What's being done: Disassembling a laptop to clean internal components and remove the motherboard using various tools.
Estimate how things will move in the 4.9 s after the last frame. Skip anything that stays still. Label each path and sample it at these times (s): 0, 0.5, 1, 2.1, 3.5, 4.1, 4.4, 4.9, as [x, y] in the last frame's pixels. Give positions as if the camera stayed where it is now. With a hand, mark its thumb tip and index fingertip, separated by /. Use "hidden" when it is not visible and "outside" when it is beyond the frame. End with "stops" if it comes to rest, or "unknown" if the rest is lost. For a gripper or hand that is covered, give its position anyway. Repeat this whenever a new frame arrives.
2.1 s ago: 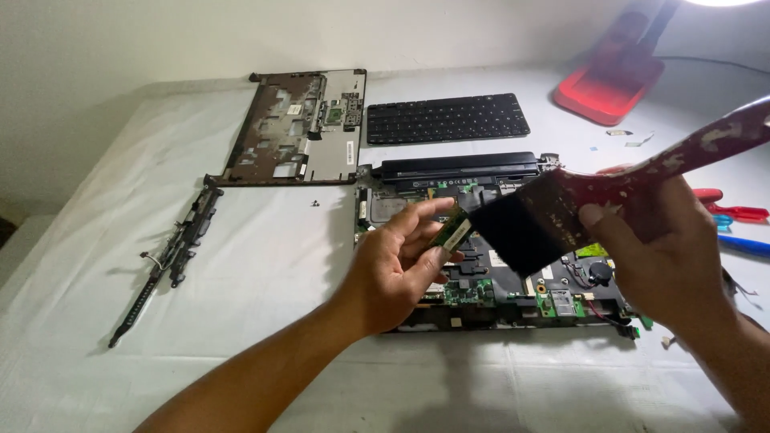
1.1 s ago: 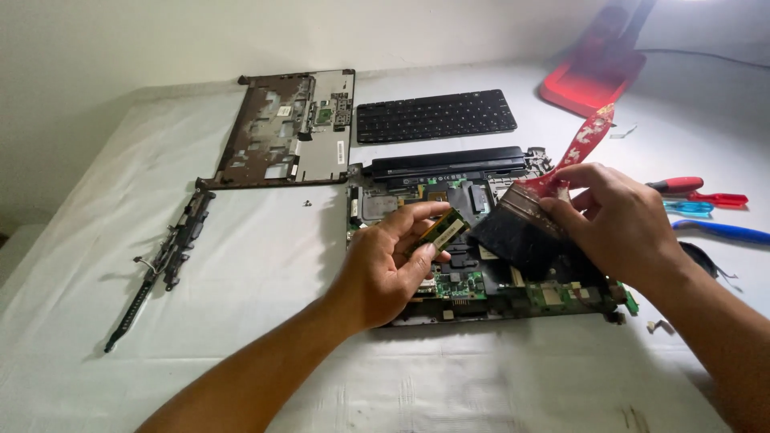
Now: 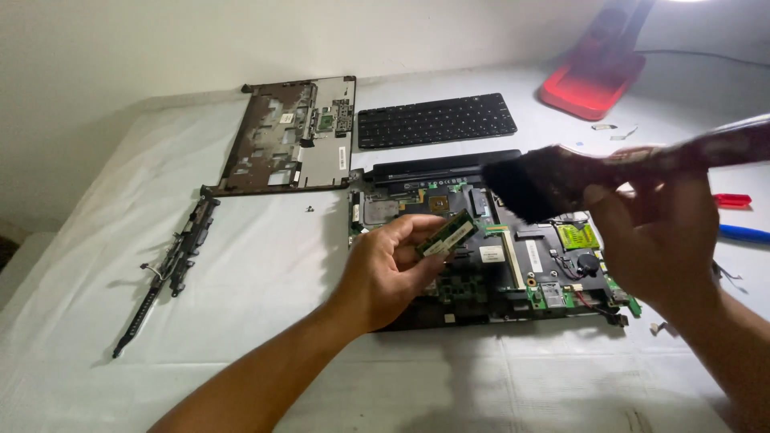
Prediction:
red-handled paintbrush: [602, 172] [577, 211] [610, 158] [585, 174] [564, 175] [551, 181] [545, 186] [528, 193]
green RAM module: [448, 236] [441, 243] [448, 233] [424, 233] [334, 220] [340, 216] stops
left hand: [447, 262]/[445, 222] [453, 255]/[442, 204] [439, 255]/[439, 233] [423, 246]/[433, 230] [333, 193]/[335, 190] [342, 229]/[343, 198] [348, 204]/[355, 185] [451, 276]/[461, 241]
right hand: [596, 190]/[623, 162] [556, 234]/[562, 207] [622, 171]/[659, 149] [606, 189]/[636, 155] [574, 186]/[594, 136] [567, 194]/[575, 167] [558, 202]/[563, 174] [542, 213]/[548, 182]

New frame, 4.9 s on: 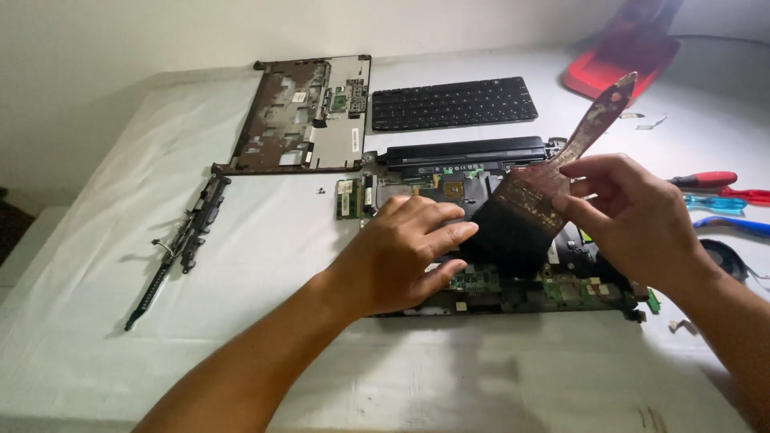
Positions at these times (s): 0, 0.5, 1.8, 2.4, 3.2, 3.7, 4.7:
red-handled paintbrush: [544, 183] [542, 182] [563, 168] [543, 182] [534, 179] [575, 154] [535, 194]
left hand: [460, 265]/[471, 230] [463, 263]/[478, 211] [412, 247]/[412, 247] [430, 243]/[443, 213] [448, 230]/[453, 205] [416, 247]/[421, 239] [421, 245]/[424, 240]
right hand: [557, 204]/[566, 172] [563, 202]/[567, 177] [569, 188]/[556, 177] [550, 203]/[548, 177] [549, 196]/[555, 165] [591, 182]/[602, 173] [544, 218]/[549, 197]

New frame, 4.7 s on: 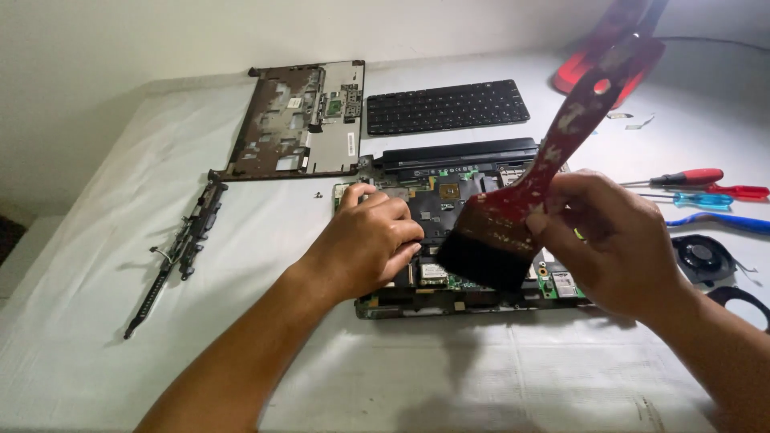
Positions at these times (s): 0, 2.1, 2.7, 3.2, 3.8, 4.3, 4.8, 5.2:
red-handled paintbrush: [526, 196] [460, 202] [464, 202] [481, 206] [526, 174] [463, 229] [507, 171] [431, 215]
left hand: [415, 248]/[418, 243] [451, 250]/[451, 222] [454, 249]/[455, 225] [462, 249]/[461, 229] [400, 238]/[407, 214] [404, 247]/[411, 242] [404, 246]/[411, 241] [384, 221]/[400, 216]

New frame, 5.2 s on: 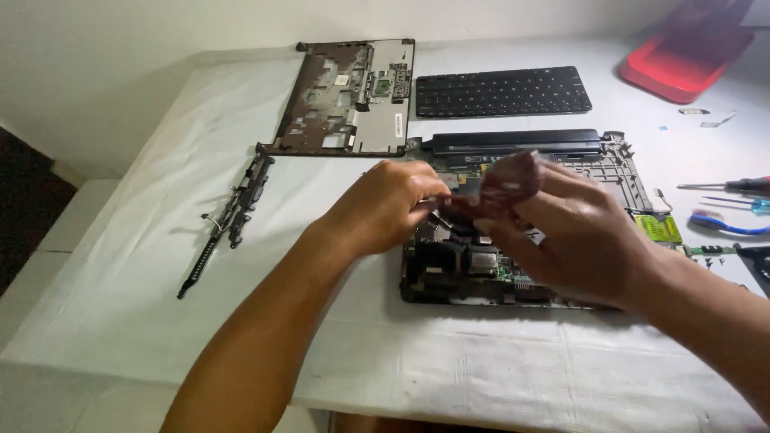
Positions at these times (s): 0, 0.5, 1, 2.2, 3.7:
red-handled paintbrush: [491, 198] [408, 136] [423, 220] outside [753, 152]
left hand: [431, 203]/[447, 199] [363, 159]/[392, 162] [364, 159]/[393, 157] [423, 214]/[420, 192] [425, 211]/[418, 185]
right hand: [480, 222]/[473, 204] [423, 152]/[434, 147] [432, 238]/[443, 238] outside outside/[759, 173]

